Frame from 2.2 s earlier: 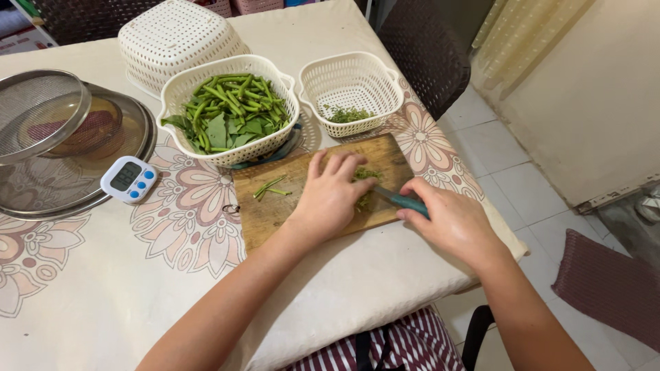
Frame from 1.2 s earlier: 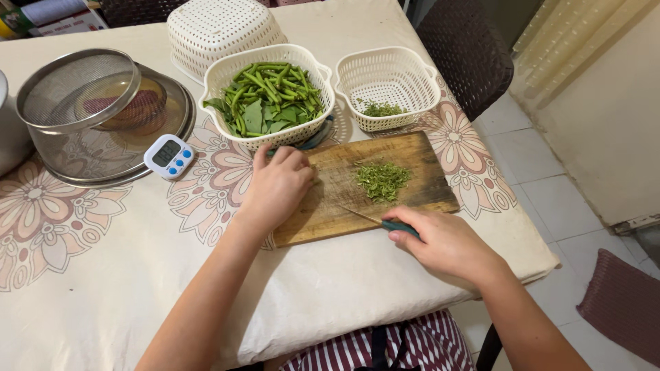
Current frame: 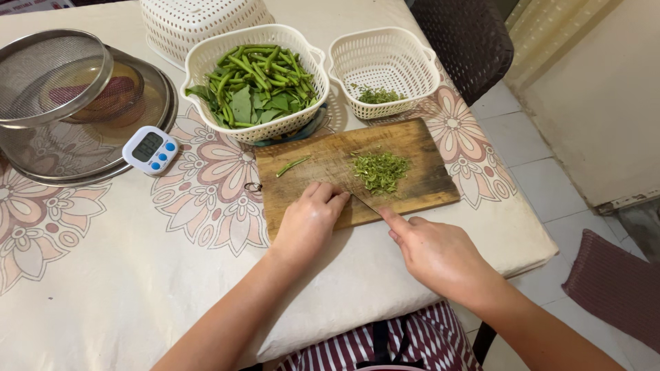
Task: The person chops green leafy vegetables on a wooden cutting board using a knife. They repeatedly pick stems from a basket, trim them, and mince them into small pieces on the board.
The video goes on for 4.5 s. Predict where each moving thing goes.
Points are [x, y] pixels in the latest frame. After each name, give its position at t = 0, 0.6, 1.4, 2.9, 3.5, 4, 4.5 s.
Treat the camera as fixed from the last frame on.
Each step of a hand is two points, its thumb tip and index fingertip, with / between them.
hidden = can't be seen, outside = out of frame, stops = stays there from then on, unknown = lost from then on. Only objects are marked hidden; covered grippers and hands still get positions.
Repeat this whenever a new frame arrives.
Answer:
knife with teal handle: [382, 214] [381, 217] [379, 217] [385, 212] [384, 212] [372, 198] [365, 195]
left hand: [333, 220]/[345, 195] [339, 215]/[346, 194] [339, 210]/[346, 196] [347, 211]/[352, 191] [345, 214]/[348, 190] stops
right hand: [395, 237]/[382, 208] [393, 236]/[382, 211] [392, 239]/[382, 212] [398, 236]/[387, 208] [399, 238]/[387, 209] [390, 219]/[380, 195] [381, 212]/[371, 192]

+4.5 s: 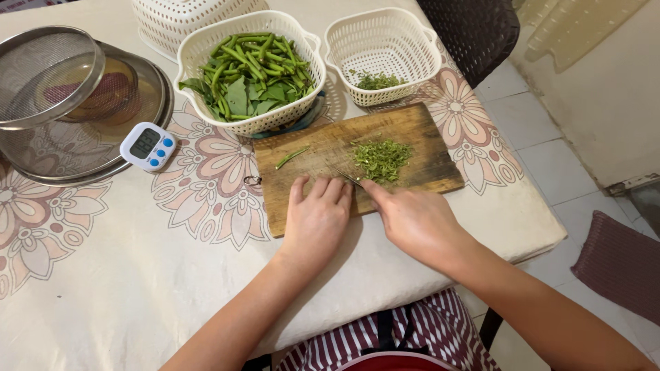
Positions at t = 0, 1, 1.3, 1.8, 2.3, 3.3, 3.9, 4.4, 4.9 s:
knife with teal handle: [363, 187] [383, 205] [361, 187] [371, 196] [387, 207] [360, 189] [355, 189] [426, 173] [444, 178]
short green vegetable stem: [352, 179] [351, 183] [350, 184] [350, 183] [349, 182] [344, 183] [343, 182] [342, 190] [346, 194]
left hand: [341, 209]/[346, 184] [338, 208]/[344, 185] [339, 206]/[345, 186] [338, 209]/[344, 186] [338, 207]/[343, 185] [337, 207]/[338, 187] [338, 208]/[338, 190] [342, 190]/[345, 184] [374, 229]/[380, 217]
right hand: [380, 204]/[369, 183] [396, 227]/[387, 202] [376, 203]/[366, 183] [384, 216]/[374, 192] [397, 225]/[389, 201] [370, 205]/[363, 184] [369, 206]/[359, 184] [435, 189]/[427, 168] [452, 192]/[442, 172]

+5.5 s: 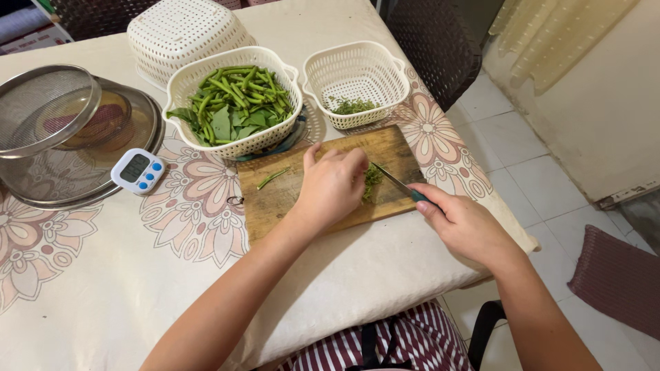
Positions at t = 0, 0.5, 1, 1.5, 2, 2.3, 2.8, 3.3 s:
knife with teal handle: [410, 193] [390, 203] [361, 216] [359, 219] [348, 215] [347, 211] [338, 205] [354, 216]
left hand: [356, 177]/[360, 170] [309, 187]/[316, 176] [321, 217]/[320, 204] [320, 225]/[319, 198] [322, 235]/[322, 201] stops
right hand: [419, 206]/[413, 189] [396, 216]/[383, 190] [371, 231]/[358, 205] [369, 236]/[361, 211] [371, 241]/[352, 209] [360, 227]/[348, 204] [355, 222]/[341, 199] [364, 235]/[354, 211]

